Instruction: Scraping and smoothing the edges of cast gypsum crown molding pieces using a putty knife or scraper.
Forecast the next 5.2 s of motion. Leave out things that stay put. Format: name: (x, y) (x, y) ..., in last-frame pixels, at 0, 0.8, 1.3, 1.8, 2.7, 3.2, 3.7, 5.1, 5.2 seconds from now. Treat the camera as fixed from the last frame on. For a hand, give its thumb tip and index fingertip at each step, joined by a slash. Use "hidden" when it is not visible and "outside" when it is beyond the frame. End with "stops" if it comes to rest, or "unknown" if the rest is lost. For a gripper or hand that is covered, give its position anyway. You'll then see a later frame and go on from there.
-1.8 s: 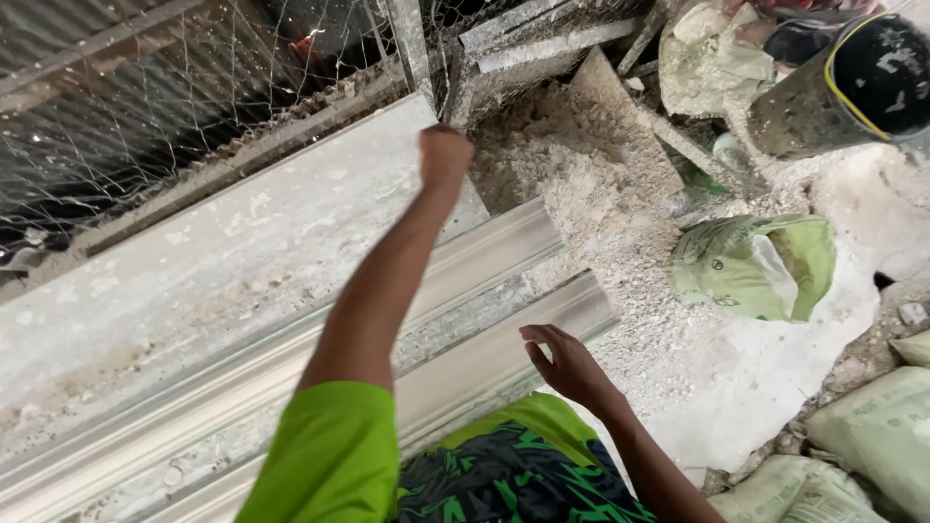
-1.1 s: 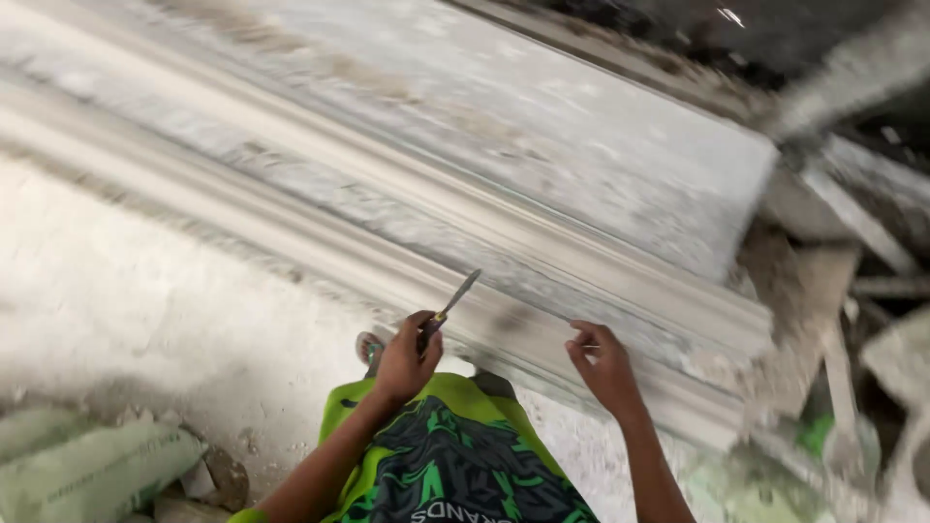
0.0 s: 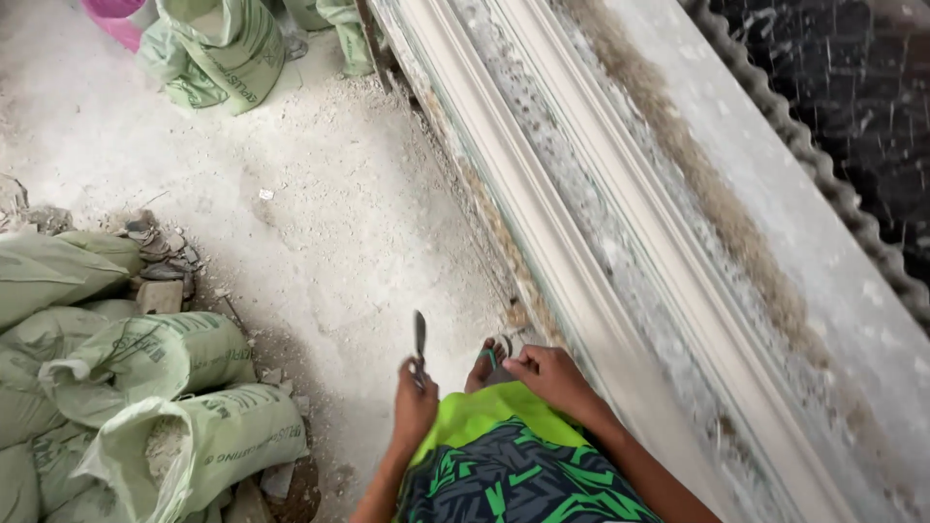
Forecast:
putty knife with dark handle: (420, 353) outside outside outside outside outside outside (529, 7) (535, 9)
left hand: (429, 378)/(412, 358) outside outside outside outside outside outside outside/(517, 10) outside/(518, 11)
right hand: (513, 366)/(517, 365) (492, 5)/outside (504, 3)/outside (505, 1)/outside (494, 67)/(521, 68) (458, 70)/(477, 78) (438, 94)/(456, 107) (415, 147)/(425, 151) (426, 168)/(438, 170)

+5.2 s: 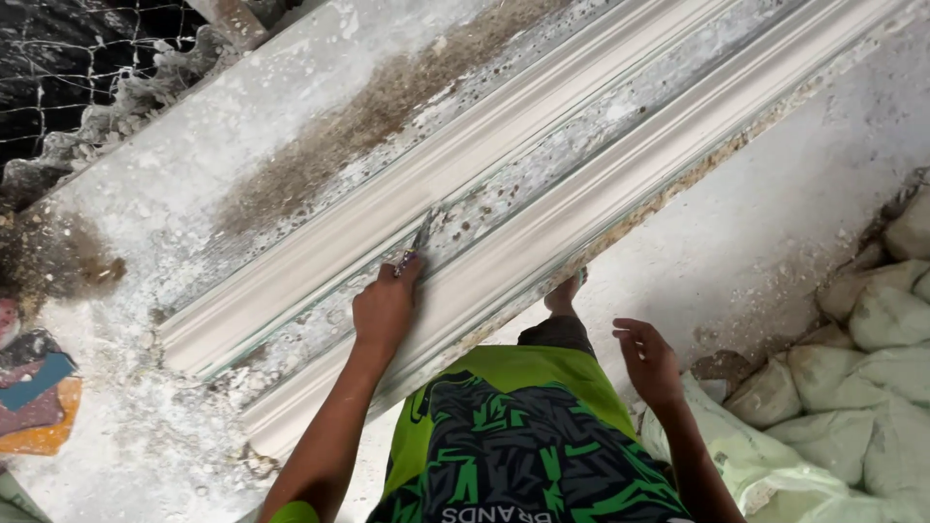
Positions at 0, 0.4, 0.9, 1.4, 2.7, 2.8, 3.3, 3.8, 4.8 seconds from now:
putty knife with dark handle: (416, 244) (620, 109) (509, 188) (653, 88) outside (835, 2) outside outside outside
left hand: (409, 285)/(418, 263) (610, 135)/(615, 125) (508, 226)/(512, 204) (643, 114)/(644, 104) (856, 3)/outside (828, 28)/(825, 21) outside outside outside
right hand: (627, 334)/(621, 321) (714, 227)/(704, 217) (770, 203)/(760, 193) (776, 137)/(766, 128) outside outside outside outside outside

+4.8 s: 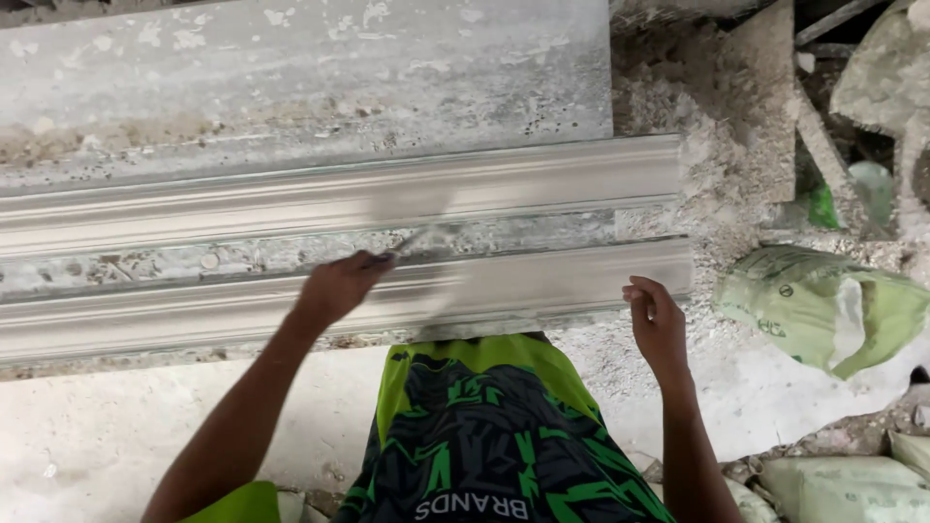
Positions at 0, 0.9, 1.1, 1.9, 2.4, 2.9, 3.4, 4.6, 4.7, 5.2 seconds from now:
putty knife with dark handle: (397, 250) (531, 240) (624, 246) (617, 244) (676, 121) (576, 119) (591, 126) (638, 79) (564, 146) (348, 332)
left hand: (377, 272)/(396, 258) (514, 264)/(527, 250) (603, 269)/(615, 257) (600, 271)/(610, 257) (646, 131)/(678, 101) (558, 126)/(555, 117) (574, 133)/(565, 133) (601, 107)/(609, 85) (557, 166)/(557, 135) (368, 365)/(344, 342)
right hand: (634, 292)/(632, 280) (643, 300)/(641, 290) (645, 295)/(640, 281) (689, 332)/(687, 319) (691, 327)/(689, 313) (690, 332)/(691, 318) (674, 315)/(676, 299) (678, 319)/(678, 304) (678, 311)/(675, 298) (572, 289)/(565, 278)

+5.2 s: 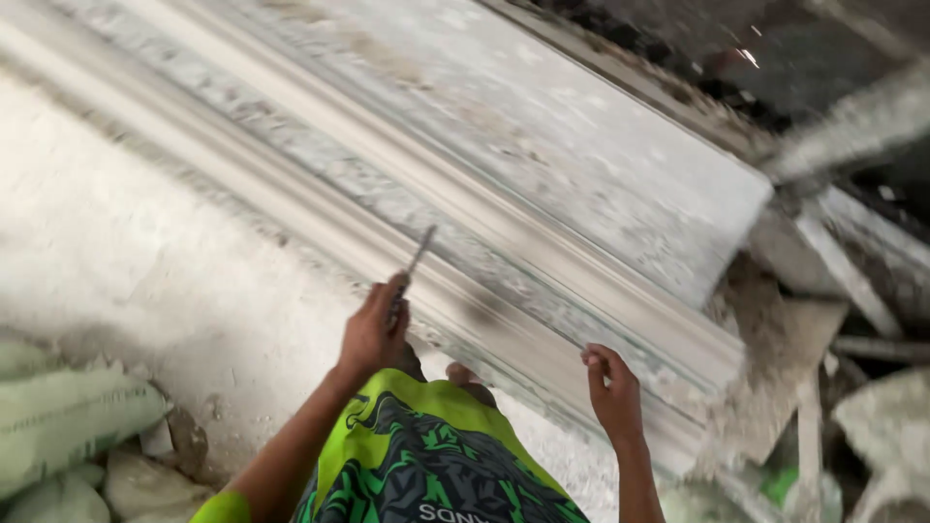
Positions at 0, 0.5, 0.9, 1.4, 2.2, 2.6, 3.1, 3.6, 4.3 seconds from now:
putty knife with dark handle: (411, 269) (145, 382) (7, 352) outside outside outside outside outside outside
left hand: (406, 306)/(403, 274) (140, 414)/(125, 395) (16, 370)/(9, 364) outside outside outside outside outside outside
right hand: (591, 360)/(588, 348) (344, 355)/(350, 351) (141, 337)/(153, 333) outside outside outside outside outside outside

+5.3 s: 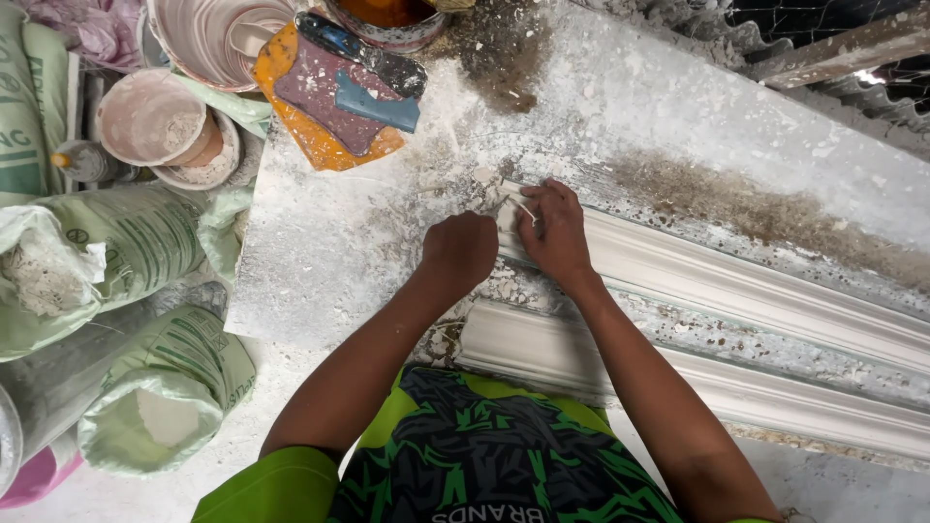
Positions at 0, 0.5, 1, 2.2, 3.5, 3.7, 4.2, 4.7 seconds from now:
putty knife with dark handle: hidden hidden (447, 199) (444, 248) (465, 199) (437, 212) (244, 272) (257, 313)
left hand: (479, 241)/(477, 246) (515, 204)/(501, 198) (441, 222)/(442, 205) (423, 276)/(437, 255) (449, 232)/(468, 208) (425, 242)/(434, 220) (259, 287)/(238, 264) (289, 320)/(247, 302)
right hand: (523, 216)/(531, 215) (528, 223)/(525, 195) (521, 223)/(519, 199) (511, 233)/(518, 202) (515, 238)/(522, 204) (514, 237)/(521, 203) (506, 225)/(521, 198) (519, 253)/(521, 226)

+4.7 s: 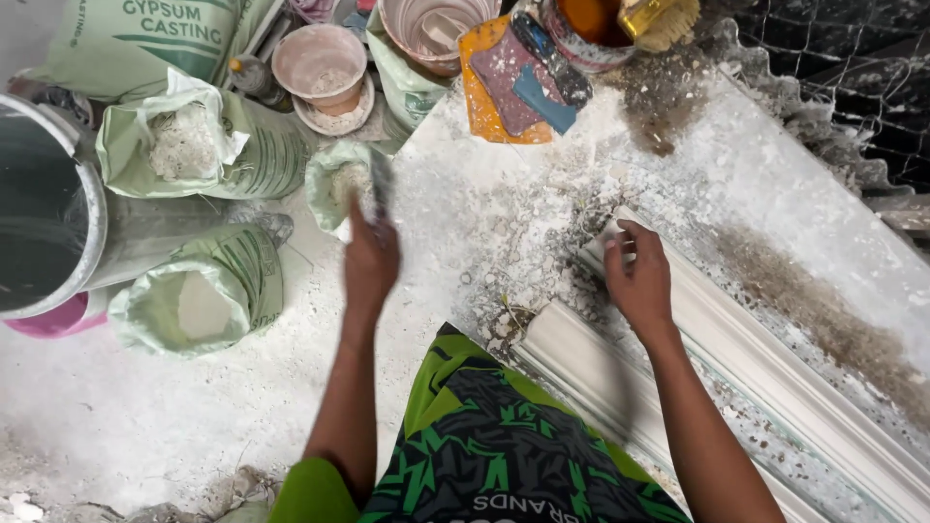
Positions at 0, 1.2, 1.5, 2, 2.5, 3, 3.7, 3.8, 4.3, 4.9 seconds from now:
putty knife with dark handle: (363, 206) (677, 261) (696, 273) (668, 244) (662, 214) (682, 267) (717, 287) (704, 271) (775, 346) (824, 396)
left hand: (386, 222)/(358, 195) (638, 261)/(656, 233) (655, 268)/(660, 253) (631, 242)/(629, 227) (643, 235)/(641, 229) (655, 264)/(648, 243) (695, 257)/(716, 259) (682, 244)/(704, 249) (764, 325)/(767, 318) (811, 374)/(815, 368)
right hand: (609, 246)/(620, 224) (685, 289)/(682, 259) (713, 299)/(698, 261) (685, 268)/(662, 231) (646, 255)/(638, 261) (735, 421)/(746, 412) (773, 462)/(814, 476) (776, 462)/(815, 476) (772, 458)/(813, 479) (787, 489)/(813, 490)

